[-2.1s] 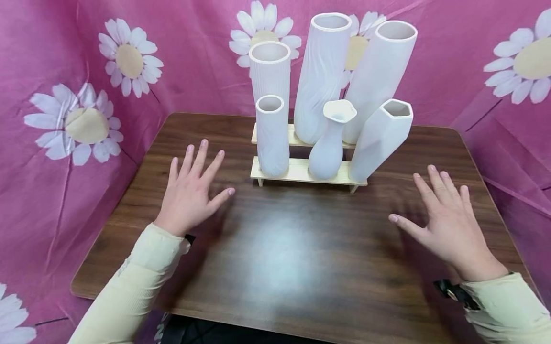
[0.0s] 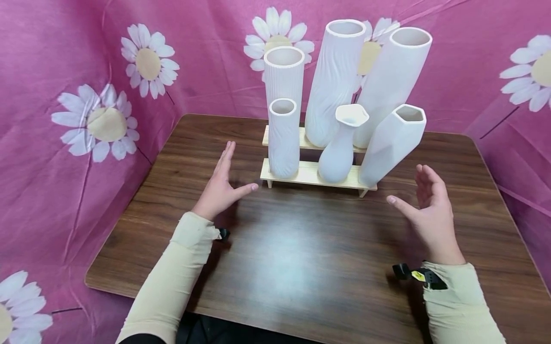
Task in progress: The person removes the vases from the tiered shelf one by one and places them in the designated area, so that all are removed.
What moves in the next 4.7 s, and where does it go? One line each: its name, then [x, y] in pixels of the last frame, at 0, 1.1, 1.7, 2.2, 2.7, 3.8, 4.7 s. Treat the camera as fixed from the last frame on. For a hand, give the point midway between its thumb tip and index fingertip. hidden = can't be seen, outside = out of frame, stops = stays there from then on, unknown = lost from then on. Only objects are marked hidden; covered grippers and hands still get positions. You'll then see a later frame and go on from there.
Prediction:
white faceted vase with pentagonal mouth: [392, 145] [392, 145] [394, 146] [393, 145] [393, 145] [393, 145] [405, 144]
left hand: [250, 163] [256, 158] [267, 161] [274, 165] stops
right hand: [417, 180] [400, 153] [388, 154] [388, 156] [388, 157] [387, 159] [398, 160]

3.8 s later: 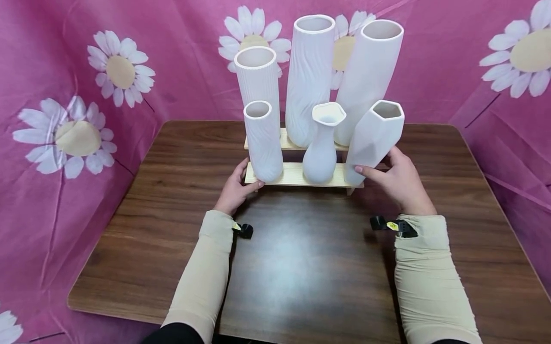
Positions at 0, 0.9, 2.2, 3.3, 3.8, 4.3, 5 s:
white faceted vase with pentagonal mouth: [374, 141] [385, 139] [426, 126] [442, 132] [450, 132] stops
right hand: [369, 155] [379, 156] [417, 142] [433, 144] [440, 144] [445, 144] unknown

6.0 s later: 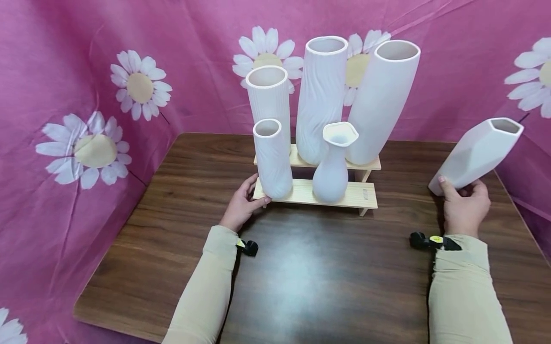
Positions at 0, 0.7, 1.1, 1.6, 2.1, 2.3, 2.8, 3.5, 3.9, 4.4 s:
right hand: [462, 178] [460, 177] [464, 177] [485, 172] [515, 163] [495, 160] [464, 157] [435, 158] [418, 160] [389, 168]

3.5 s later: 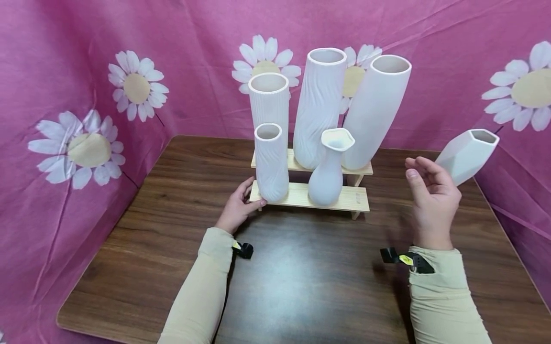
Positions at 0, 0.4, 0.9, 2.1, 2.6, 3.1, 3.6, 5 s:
white bulbous vase with flared mouth: [329, 170] [329, 170] [329, 170] [329, 170] [330, 170] [329, 170] [328, 170] [345, 174]
right hand: [424, 164] [408, 165] [382, 172] [347, 183] [337, 184] [332, 184] [329, 183] [343, 190]

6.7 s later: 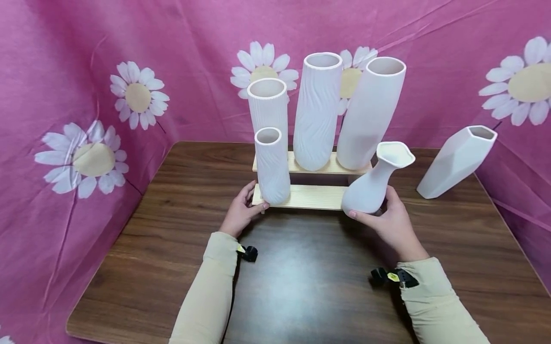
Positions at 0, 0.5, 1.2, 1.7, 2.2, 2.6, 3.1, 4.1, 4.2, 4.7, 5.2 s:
white bulbous vase with flared mouth: [374, 183] [379, 182] [396, 182] [409, 183] [413, 189] [428, 198] [446, 201] [460, 199] [461, 199] [464, 198] [466, 196]
right hand: [370, 197] [375, 196] [390, 195] [403, 194] [407, 199] [425, 210] [442, 214] [455, 213] [456, 212] [458, 211] [459, 207]

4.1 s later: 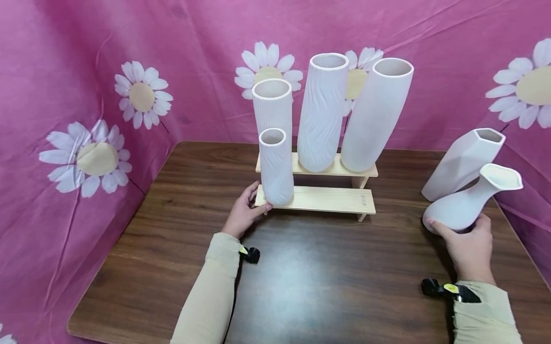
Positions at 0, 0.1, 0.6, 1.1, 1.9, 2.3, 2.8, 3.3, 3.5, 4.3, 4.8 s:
right hand: [461, 216] [462, 215] [464, 214] [465, 211] [466, 208] [463, 206] [462, 204] [464, 204] [463, 203] [464, 204] [465, 208]

